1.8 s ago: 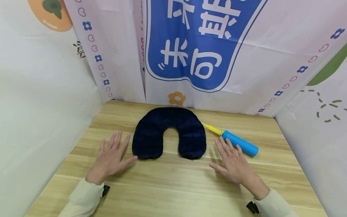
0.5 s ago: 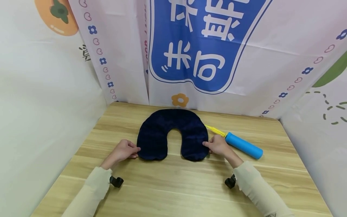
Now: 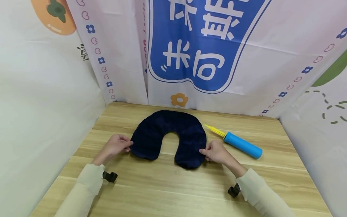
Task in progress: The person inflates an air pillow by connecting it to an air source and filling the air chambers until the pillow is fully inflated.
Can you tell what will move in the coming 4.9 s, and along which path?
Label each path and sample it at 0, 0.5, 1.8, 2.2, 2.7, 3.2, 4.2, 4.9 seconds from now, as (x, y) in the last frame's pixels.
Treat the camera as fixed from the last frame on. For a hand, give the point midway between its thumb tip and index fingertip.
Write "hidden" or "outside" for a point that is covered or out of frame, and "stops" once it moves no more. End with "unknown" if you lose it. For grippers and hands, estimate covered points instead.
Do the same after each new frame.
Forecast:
navy U-shaped inflatable neck pillow: (171, 122) (172, 124) (184, 130) (183, 131) (190, 140) (190, 143) (188, 157) (185, 153)
left hand: (128, 142) (127, 149) (131, 138) (131, 142) (137, 131) (139, 151) (139, 149) (131, 151)
right hand: (198, 154) (200, 150) (200, 157) (200, 140) (202, 155) (201, 143) (199, 156) (197, 142)

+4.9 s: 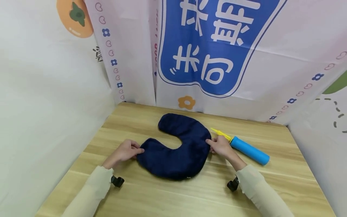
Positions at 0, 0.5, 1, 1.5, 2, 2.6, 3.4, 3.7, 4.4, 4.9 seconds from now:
navy U-shaped inflatable neck pillow: (191, 155) (188, 150) (186, 149) (186, 149) (187, 149) (187, 147) (189, 144) stops
left hand: (139, 150) (141, 131) (146, 145) (165, 166) (167, 167) (171, 164) (174, 157) stops
right hand: (204, 144) (204, 148) (192, 161) (175, 172) (172, 171) (174, 167) (180, 162) (181, 161) (181, 163) (187, 162)

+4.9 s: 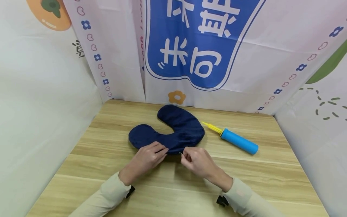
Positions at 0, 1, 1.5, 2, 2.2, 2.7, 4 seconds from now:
navy U-shaped inflatable neck pillow: (179, 139) (172, 140) (169, 140) (164, 142) (163, 142) (159, 145) (159, 148)
left hand: (163, 152) (149, 147) (168, 152) (159, 151) (162, 152) (170, 150) (163, 161)
right hand: (179, 158) (183, 153) (174, 155) (183, 152) (181, 152) (179, 154) (190, 153)

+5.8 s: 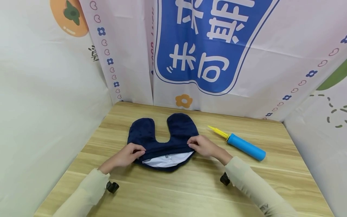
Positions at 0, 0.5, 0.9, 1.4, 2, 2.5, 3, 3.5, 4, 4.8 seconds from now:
blue hand pump with yellow nozzle: (241, 145) (241, 145) (241, 145) (241, 145) (241, 145) (241, 143) (241, 144) (241, 142) (239, 139) (215, 143)
left hand: (141, 153) (145, 150) (159, 152) (164, 156) (163, 157) (164, 157) (163, 157) stops
right hand: (183, 145) (182, 145) (182, 145) (184, 145) (214, 147) (240, 147) (240, 147) (242, 145) (241, 143) (219, 146)

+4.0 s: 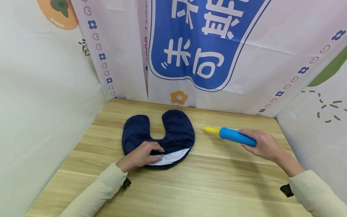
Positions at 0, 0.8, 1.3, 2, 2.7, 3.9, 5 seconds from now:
navy U-shaped inflatable neck pillow: (160, 148) (161, 148) (161, 149) (162, 145) (165, 142) (163, 143) (161, 142)
blue hand pump with yellow nozzle: (234, 136) (210, 140) (203, 146) (204, 146) (200, 155) (199, 158) (197, 155)
left hand: (159, 155) (159, 157) (160, 155) (162, 146) (163, 140) stops
right hand: (236, 139) (214, 142) (207, 148) (207, 149) (203, 161) (202, 165) (201, 162)

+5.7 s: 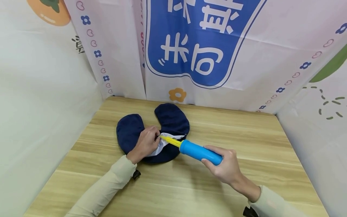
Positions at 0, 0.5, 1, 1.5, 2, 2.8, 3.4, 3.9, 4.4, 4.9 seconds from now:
navy U-shaped inflatable neck pillow: (157, 139) (157, 138) (156, 136) (153, 129) (150, 127) (146, 124) (146, 127) (145, 126) (146, 130) (147, 126)
blue hand pump with yellow nozzle: (195, 151) (194, 150) (192, 150) (184, 148) (181, 152) (198, 159) (180, 147) (202, 159) (180, 149) (207, 161)
left hand: (155, 137) (160, 141) (164, 140) (167, 130) (163, 127) (160, 122) (160, 127) (160, 126) (164, 131) (164, 127)
right hand: (199, 153) (198, 153) (195, 154) (185, 155) (183, 159) (204, 169) (184, 154) (207, 166) (183, 154) (212, 169)

